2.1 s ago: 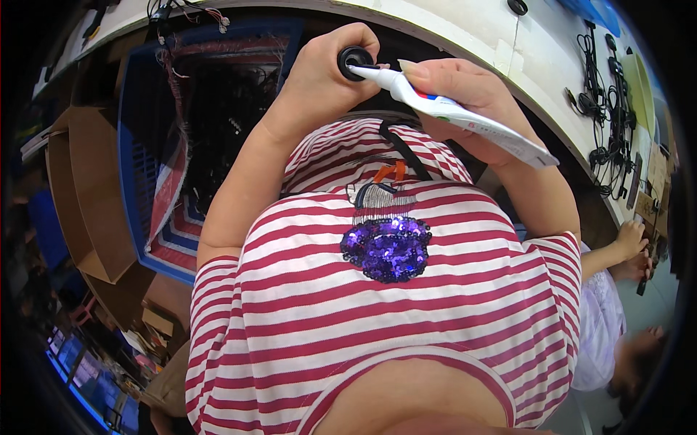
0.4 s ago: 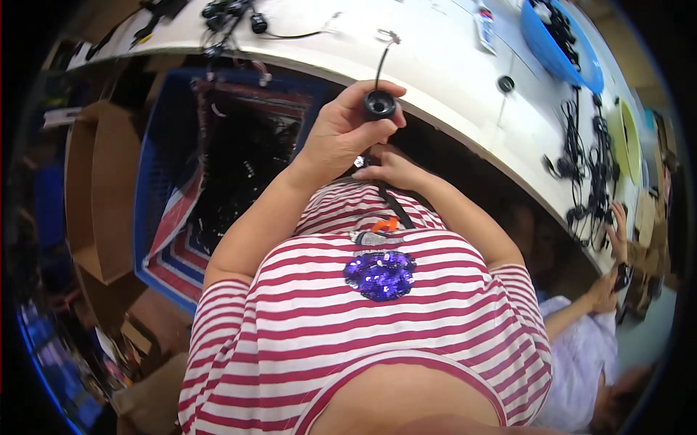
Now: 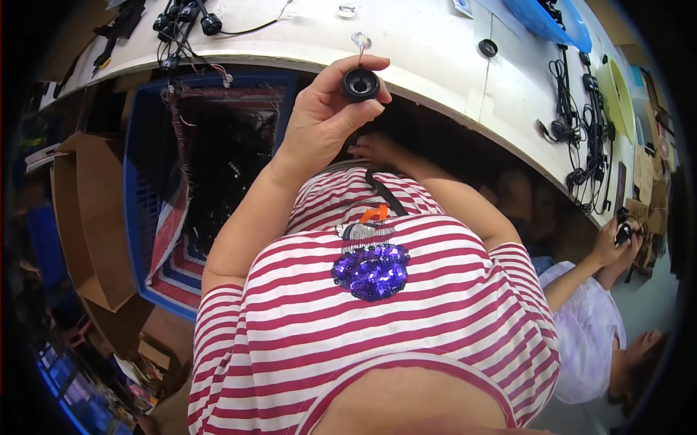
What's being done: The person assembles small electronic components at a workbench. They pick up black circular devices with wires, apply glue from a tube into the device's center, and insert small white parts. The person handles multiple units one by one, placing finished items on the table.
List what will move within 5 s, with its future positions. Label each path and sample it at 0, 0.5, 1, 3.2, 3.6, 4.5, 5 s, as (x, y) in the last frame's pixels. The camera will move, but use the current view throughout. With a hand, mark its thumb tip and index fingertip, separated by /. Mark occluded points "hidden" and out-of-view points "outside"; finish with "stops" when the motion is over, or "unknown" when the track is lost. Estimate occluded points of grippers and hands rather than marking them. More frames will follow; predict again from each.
black round lamp housing with wire: (360, 85) (366, 94) (348, 87) (385, 123) (388, 134) (378, 130) (374, 133)
left hand: (382, 107)/(384, 62) (394, 122)/(396, 75) (367, 108)/(372, 73) (405, 159)/(416, 123) (397, 154)/(418, 142) (385, 141)/(404, 139) (383, 145)/(397, 145)
right hand: (349, 154)/(351, 152) (344, 154)/(347, 153) (421, 279)/(375, 277) (386, 158)/(380, 147) (385, 157)/(378, 147) (382, 156)/(384, 161) (381, 155)/(379, 153)

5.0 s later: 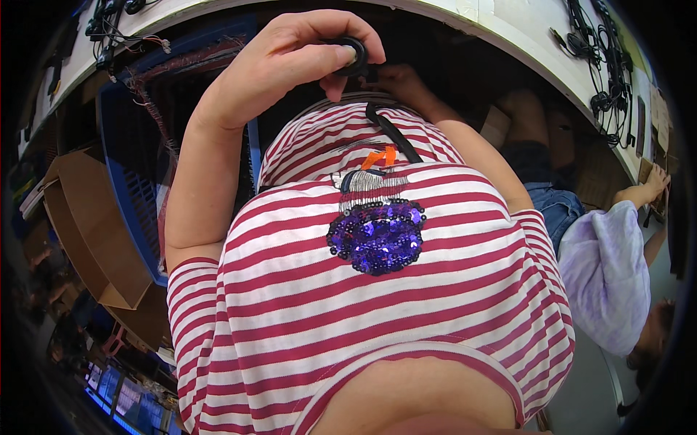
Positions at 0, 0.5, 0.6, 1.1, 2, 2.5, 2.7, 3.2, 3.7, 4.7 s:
black round lamp housing with wire: (351, 55) (380, 53) (381, 46) (242, 6) outside outside outside (369, 2) (379, 6) (390, 28)
black ring cap: outside outside outside outside outside outside outside outside outside (399, 16)
left hand: (347, 58)/(370, 57) (376, 76)/(405, 47) (382, 75)/(405, 39) (237, 21)/outside (328, 6)/(356, 1) (353, 4)/(366, 1) (365, 12)/(375, 4) (372, 28)/(387, 13) (384, 33)/(386, 22) (390, 57)/(393, 45)
right hand: (369, 82)/(367, 81) (363, 82)/(361, 79) (365, 82)/(362, 79) outside outside outside outside outside (409, 12)/outside (417, 50)/outside

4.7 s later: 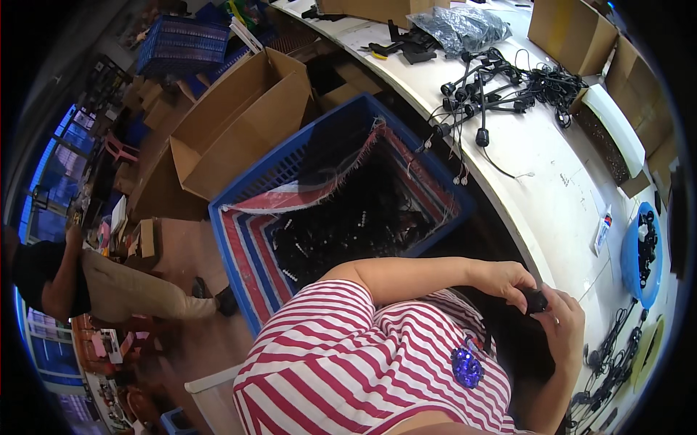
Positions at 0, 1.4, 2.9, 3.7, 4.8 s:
black round lamp housing with wire: (534, 301) (537, 299) (581, 206) hidden hidden
black ring cap: (542, 301) (547, 299) (600, 206) hidden hidden
left hand: (522, 312)/(525, 307) (525, 312)/(530, 305) (578, 201)/(592, 219) (577, 251)/(583, 247) (570, 324)/(602, 335)
right hand: (532, 318)/(548, 286) (535, 307)/(553, 293) (514, 318)/(520, 303) unknown

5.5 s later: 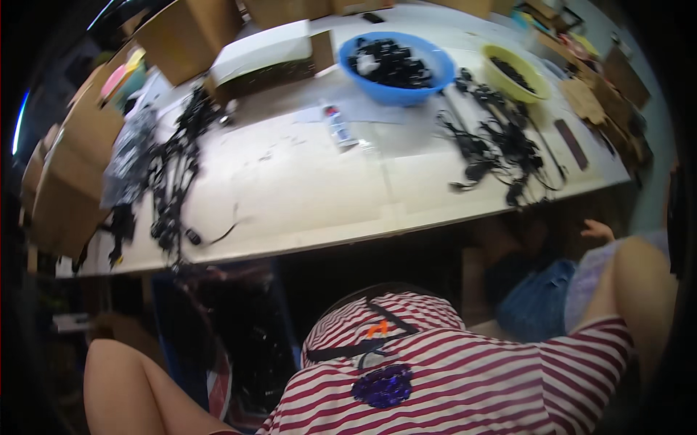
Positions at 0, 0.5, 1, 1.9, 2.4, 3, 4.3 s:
black round lamp housing with wire: hidden hidden hidden hidden hidden (206, 202) (276, 290)
right hand: (587, 238)/(582, 215) (586, 191)/(590, 178) (346, 148)/(305, 90) (286, 181)/(275, 179) (288, 153)/(280, 137) (325, 265)/(324, 259) (371, 289)/(366, 278)

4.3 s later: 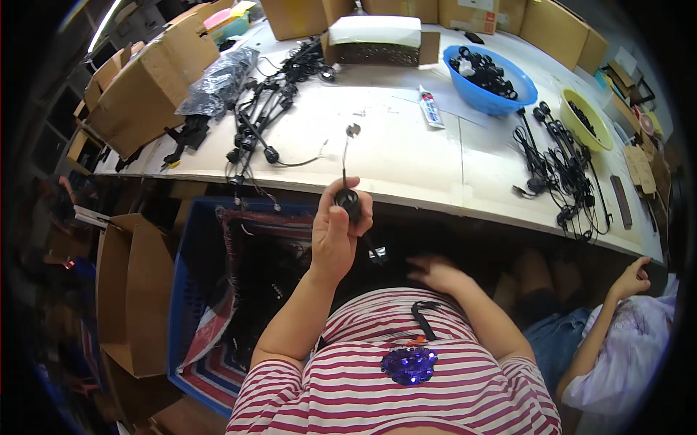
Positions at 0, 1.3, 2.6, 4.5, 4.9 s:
black round lamp housing with wire: (346, 202) hidden hidden (357, 225) (340, 213)
left hand: (337, 212)/(357, 180) (379, 256)/(378, 258) (389, 256)/(387, 258) (378, 226)/(378, 225) (371, 218)/(363, 210)
right hand: (412, 270)/(411, 260) (394, 263)/(394, 268) (406, 252)/(403, 246) (427, 150)/(426, 139) (420, 112)/(430, 111)

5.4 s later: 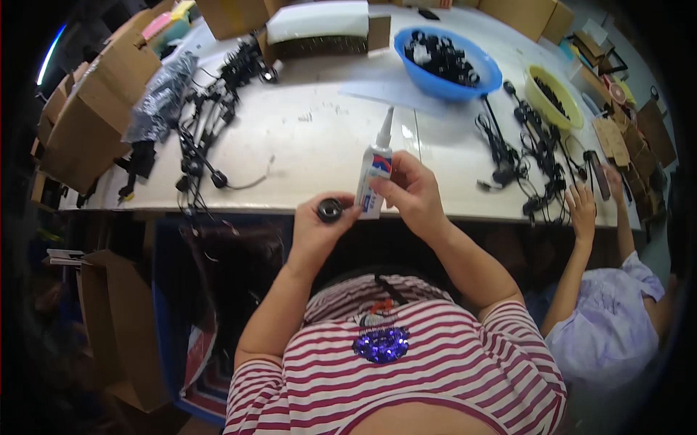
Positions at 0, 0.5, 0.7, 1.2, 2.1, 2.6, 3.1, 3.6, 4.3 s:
white glue tube: (376, 176) (387, 192) (380, 193) (370, 216) (375, 238) (373, 239) (373, 240) (422, 211) (401, 235)
black round lamp housing with wire: (329, 210) (339, 223) (339, 225) (331, 217) (337, 227) (336, 227) (336, 226) (330, 218) (328, 224)
left hand: (359, 211)/(355, 201) (371, 226)/(368, 220) (369, 230)/(365, 223) (362, 217)/(360, 204) (369, 231)/(364, 221) (369, 232)/(364, 226) (367, 232)/(363, 225) (352, 225)/(341, 207) (353, 223)/(349, 226)
right hand: (374, 183)/(376, 173) (380, 197)/(376, 194) (376, 194)/(371, 194) (372, 201)/(378, 210) (367, 222)/(381, 229) (365, 223)/(380, 230) (363, 223)/(377, 231) (416, 184)/(407, 203) (397, 222)/(402, 227)

